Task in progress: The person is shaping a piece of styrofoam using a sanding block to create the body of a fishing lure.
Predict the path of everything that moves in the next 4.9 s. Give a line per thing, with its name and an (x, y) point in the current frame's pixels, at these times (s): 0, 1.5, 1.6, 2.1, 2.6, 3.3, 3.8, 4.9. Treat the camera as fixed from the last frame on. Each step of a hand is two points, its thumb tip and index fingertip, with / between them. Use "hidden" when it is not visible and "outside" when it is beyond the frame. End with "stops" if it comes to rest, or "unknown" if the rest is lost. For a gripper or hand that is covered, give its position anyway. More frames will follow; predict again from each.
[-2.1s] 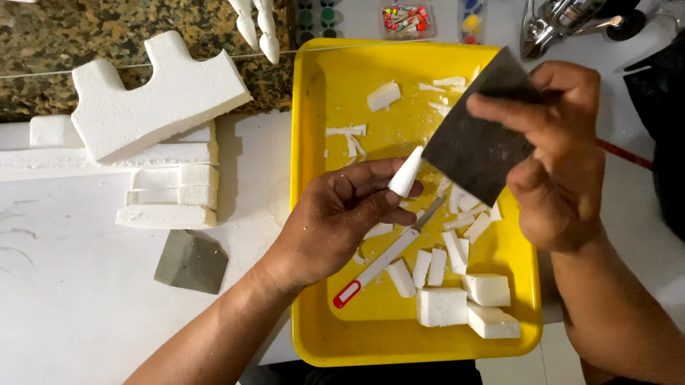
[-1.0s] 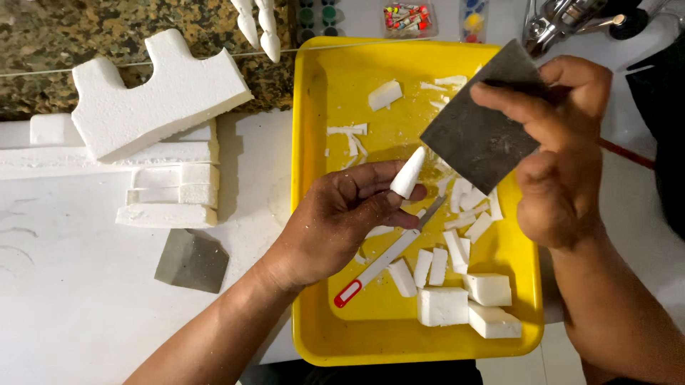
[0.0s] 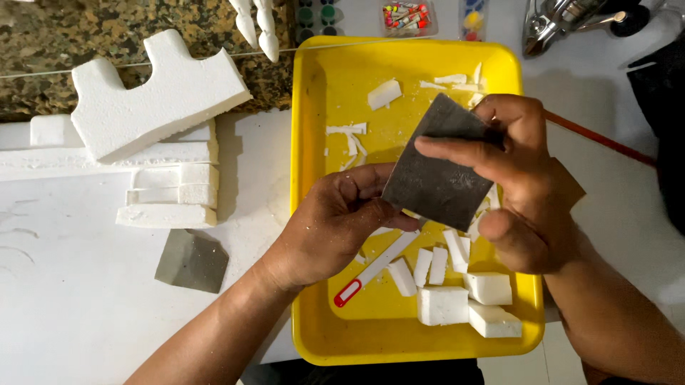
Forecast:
dark square of sandpaper: (444, 166) (466, 151) (442, 167) (465, 142) (485, 128) (472, 136) (472, 138) (487, 124)
left hand: (402, 204)/(426, 179) (400, 202)/(417, 171) (396, 209)/(415, 178) (403, 200)/(419, 173) (400, 200)/(416, 171) (399, 199)/(410, 170) stops
right hand: (503, 227)/(429, 144) (537, 187)/(468, 127) (502, 222)/(428, 144) (532, 188)/(455, 113) (586, 178)/(485, 88) (541, 185)/(465, 102) (578, 206)/(480, 104) (564, 154)/(488, 82)

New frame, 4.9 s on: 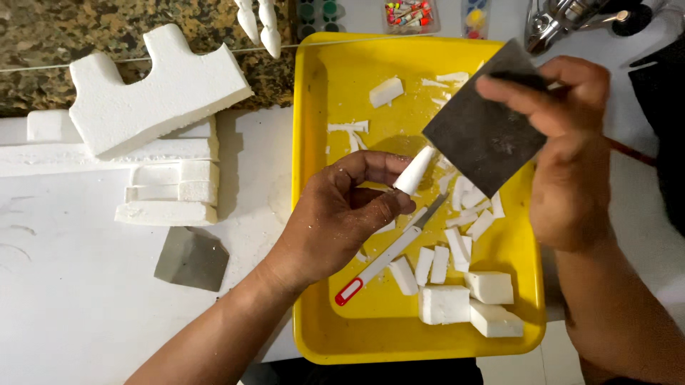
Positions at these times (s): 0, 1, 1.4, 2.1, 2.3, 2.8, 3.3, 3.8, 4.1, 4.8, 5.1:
white styrofoam cone on a thin stick: (414, 172) hidden hidden (407, 185) (413, 176) (415, 173) (412, 176) (409, 179) (408, 180) (407, 181) (417, 172)
dark square of sandpaper: (490, 122) (444, 166) (447, 160) (470, 148) (480, 129) (487, 127) (447, 161) (462, 141) (446, 165) (472, 144) (504, 111)
right hand: (569, 152)/(491, 80) (517, 203)/(444, 127) (508, 200)/(435, 129) (554, 181)/(474, 113) (542, 166)/(471, 93) (583, 159)/(492, 87) (514, 204)/(437, 131) (518, 161)/(456, 107) (515, 209)/(438, 137) (554, 177)/(475, 104) (569, 132)/(513, 68)

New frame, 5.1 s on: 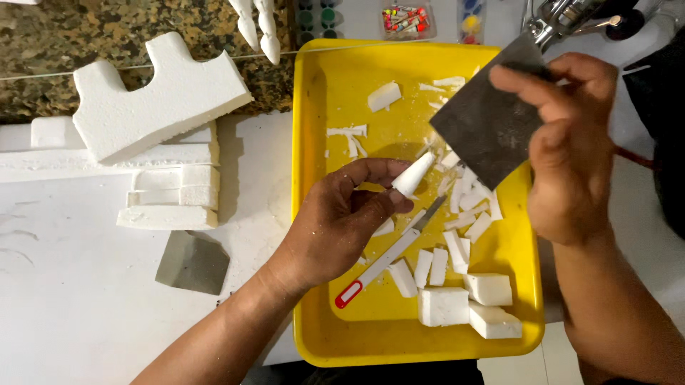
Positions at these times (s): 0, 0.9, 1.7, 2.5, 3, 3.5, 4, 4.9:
white styrofoam cone on a thin stick: (413, 175) hidden hidden (422, 204) (406, 186) (397, 174) (386, 155) (383, 156)
dark square of sandpaper: (497, 115) (445, 153) (564, 118) (468, 151) (481, 147) (461, 186) (480, 144) (446, 160)
white and red utility knife: (386, 258) (386, 258) (386, 258) (386, 258) (386, 258) (386, 258) (386, 258) (383, 289)
left hand: (396, 197)/(410, 173) (395, 192)/(410, 173) (431, 166)/(449, 165) (417, 211)/(428, 189) (411, 211)/(410, 157) (402, 208)/(400, 151) (384, 181)/(385, 136) (384, 179)/(383, 145)
right hand: (559, 135)/(505, 74) (497, 148)/(450, 110) (554, 92)/(557, 73) (431, 196)/(440, 126) (445, 205)/(467, 111) (435, 249)/(441, 166) (452, 200)/(468, 110) (400, 261)/(400, 264)

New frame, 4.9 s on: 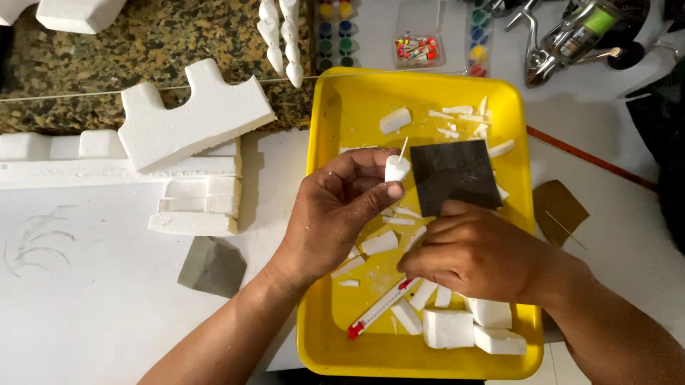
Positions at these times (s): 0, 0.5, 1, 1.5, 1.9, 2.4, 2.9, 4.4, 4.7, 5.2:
white styrofoam cone on a thin stick: (396, 169) (393, 167) (394, 169) (414, 205) (419, 221) (418, 206) (421, 210) (394, 187) (392, 186) (384, 183)
white and red utility knife: (394, 295) (397, 291) (459, 185) (479, 186) (457, 195) (475, 188) (498, 212) (434, 203) stops
left hand: (396, 190)/(396, 159) (394, 186)/(395, 156) (395, 190)/(392, 158) (412, 216)/(419, 193) (422, 229)/(435, 209) (415, 218)/(414, 198) (424, 227)/(408, 192) (389, 203)/(381, 178) (395, 203)/(377, 179) (383, 195)/(368, 182)
right hand: (411, 269)/(410, 272) (412, 288)/(396, 271) (455, 218)/(459, 206) (454, 203)/(444, 202) (438, 223)/(444, 214) (458, 219)/(434, 194) (430, 224)/(426, 191) (443, 218)/(424, 178) stops

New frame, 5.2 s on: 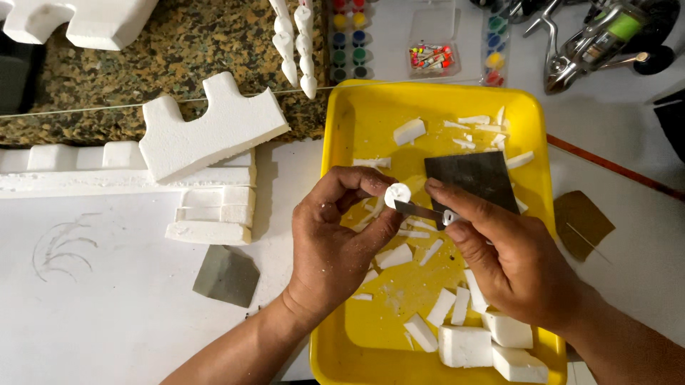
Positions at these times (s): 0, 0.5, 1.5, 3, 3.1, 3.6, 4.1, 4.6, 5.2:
white styrofoam cone on a thin stick: (397, 196) (404, 201) (401, 200) (417, 212) (416, 210) (410, 212) (414, 215) stops
left hand: (396, 207)/(381, 195) (402, 210)/(383, 199) (400, 212)/(386, 193) (409, 221)/(412, 195) (407, 220)/(413, 192) (412, 223)/(395, 199) (413, 226)/(398, 205) (411, 225)/(409, 198) (413, 225)/(403, 202)
right hand: (455, 231)/(434, 188) (454, 231)/(435, 184) (457, 231)/(439, 179) (460, 237)/(449, 180) (462, 235)/(451, 178) (454, 238)/(447, 183) (457, 237)/(449, 188) (461, 237)/(451, 188) (456, 237)/(446, 190)

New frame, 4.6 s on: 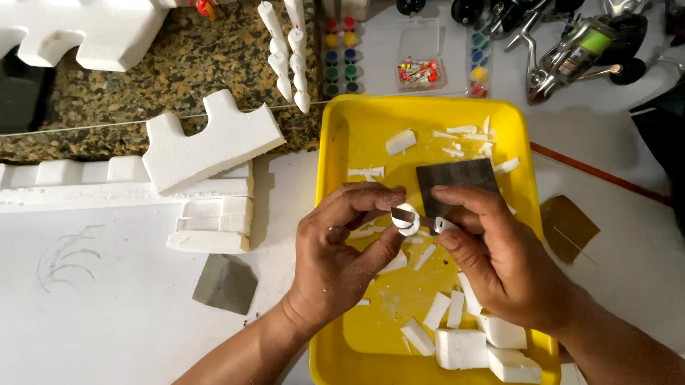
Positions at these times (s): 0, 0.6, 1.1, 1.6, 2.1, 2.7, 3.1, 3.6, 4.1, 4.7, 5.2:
left hand: (399, 229)/(395, 203) (401, 229)/(389, 207) (403, 231)/(399, 207) (399, 227)/(397, 203) (406, 227)/(408, 200) (395, 224)/(380, 210) (396, 224)/(389, 205) (400, 228)/(395, 207) (402, 228)/(404, 205) (402, 232)/(395, 201) (394, 221)/(391, 201)

